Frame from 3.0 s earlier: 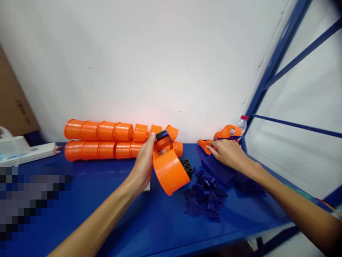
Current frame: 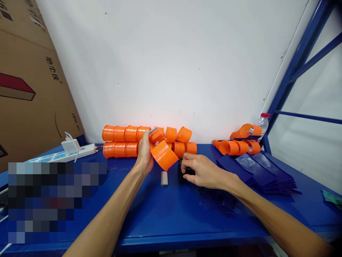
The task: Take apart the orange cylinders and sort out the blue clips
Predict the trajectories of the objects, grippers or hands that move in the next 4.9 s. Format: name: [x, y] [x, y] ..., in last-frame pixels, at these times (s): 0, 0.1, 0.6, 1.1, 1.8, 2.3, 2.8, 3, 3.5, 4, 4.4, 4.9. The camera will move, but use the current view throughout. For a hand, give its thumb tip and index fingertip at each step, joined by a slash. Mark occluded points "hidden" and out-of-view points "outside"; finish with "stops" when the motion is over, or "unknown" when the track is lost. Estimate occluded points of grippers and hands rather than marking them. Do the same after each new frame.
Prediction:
orange tape dispenser body: [163, 153] [163, 153] [174, 161] [164, 179] [144, 149] [139, 150] [142, 152] [146, 158] [208, 138] [199, 145] [203, 146] [203, 146]
small metal blade: [153, 131] [153, 131] [162, 131] [183, 144] [182, 151] [161, 177] stops
left hand: [151, 130]/[156, 133] [151, 130]/[156, 133] [164, 130]/[166, 137] [180, 139]/[177, 150] [135, 129]/[138, 132] [132, 128]/[134, 133] [136, 129]/[138, 135] [145, 127]/[149, 137] [162, 136]/[160, 139] [165, 145]/[166, 146] [163, 145]/[164, 148] [162, 145]/[163, 149]
right hand: [187, 176]/[185, 175] [187, 176]/[185, 174] [181, 175]/[167, 153] [187, 146]/[191, 153] [179, 161]/[195, 161] [157, 191]/[164, 178] [166, 169]/[168, 163] [167, 169]/[151, 151] [211, 145]/[206, 135] [202, 154]/[196, 143] [234, 122]/[234, 118] [237, 136]/[232, 129]

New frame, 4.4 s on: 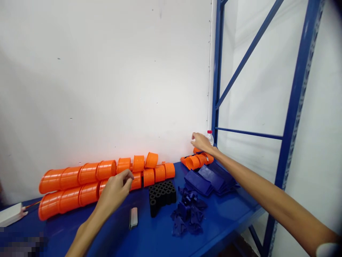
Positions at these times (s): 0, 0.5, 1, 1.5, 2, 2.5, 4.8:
orange tape dispenser body: [188, 162] [188, 162] [170, 170] [136, 184] [147, 193] [145, 195] [144, 208]
blue plastic side plate: hidden hidden hidden [124, 180] [142, 176] [142, 177] hidden
small blue clip: hidden hidden hidden [130, 154] [141, 164] [144, 162] [145, 169]
black roller: hidden hidden hidden [123, 157] [134, 164] [136, 163] [141, 171]
left hand: [130, 180]/[132, 183] [129, 180]/[131, 183] [126, 176]/[129, 178] [112, 162]/[125, 164] [135, 164]/[137, 170] [140, 164]/[139, 170] [143, 168]/[143, 173]
right hand: [192, 142]/[192, 139] [197, 153]/[193, 147] unknown

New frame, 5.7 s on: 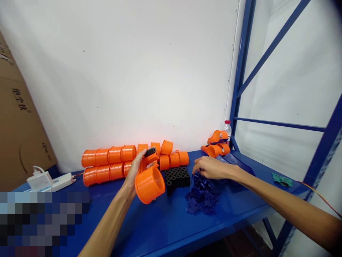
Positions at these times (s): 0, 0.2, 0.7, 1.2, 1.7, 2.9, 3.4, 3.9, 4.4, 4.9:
orange tape dispenser body: [149, 182] [152, 184] [151, 175] [147, 172] [148, 174] hidden [134, 169] [137, 170] [137, 170] [140, 168]
black roller: [150, 152] [155, 153] [171, 156] [176, 185] [174, 184] hidden hidden hidden hidden hidden
small metal blade: [150, 148] [155, 150] [145, 148] [139, 148] [140, 149] [170, 160] [150, 196] [151, 196] [153, 200] [153, 199]
left hand: [149, 149]/[150, 157] [153, 150]/[152, 160] [144, 147]/[150, 148] [136, 148]/[141, 148] [139, 147]/[144, 149] unknown
right hand: [202, 170]/[193, 174] [191, 160]/[185, 161] [177, 158]/[176, 156] [180, 188]/[178, 186] [177, 186]/[175, 182] [167, 173]/[181, 172] [146, 211]/[153, 195] [154, 204]/[153, 196] [156, 206]/[150, 199] [161, 181]/[157, 174]

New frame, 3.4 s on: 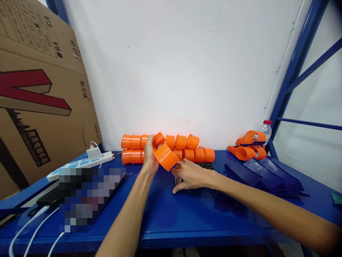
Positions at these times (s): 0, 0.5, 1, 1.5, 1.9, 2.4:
orange tape dispenser body: [165, 155] [167, 155] [167, 156] [170, 155] [193, 152] [220, 135]
left hand: [155, 135]/[159, 137] [157, 134]/[161, 137] [158, 134]/[160, 138] [159, 135]/[160, 140] [174, 133]/[177, 142] [189, 144]/[194, 132]
right hand: [174, 193]/[179, 181] [181, 189]/[180, 182] [183, 191]/[177, 184] [190, 170]/[186, 163] [203, 162]/[193, 144] [223, 142]/[218, 129]

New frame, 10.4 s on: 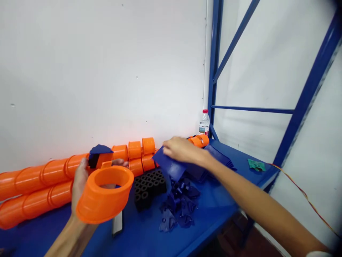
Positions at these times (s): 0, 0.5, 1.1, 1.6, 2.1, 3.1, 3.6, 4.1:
orange tape dispenser body: [105, 189] [115, 192] [126, 195] [133, 208] [136, 220] [118, 216] [122, 225] [98, 194]
blue plastic side plate: [170, 164] [205, 147] [190, 166] [188, 164] [185, 162] [185, 162] [185, 162] hidden
small blue clip: [101, 149] [112, 153] [124, 158] [131, 160] [142, 162] [189, 179] hidden hidden
black roller: [94, 160] [104, 161] [115, 162] [125, 163] [135, 165] [115, 166] [127, 169] [157, 182]
right hand: [165, 148]/[167, 152] [200, 134]/[203, 138] [182, 152]/[186, 150] [132, 165]/[139, 162] [143, 165]/[149, 165] [194, 176]/[198, 179] [131, 172]/[129, 165] [159, 181]/[156, 176]

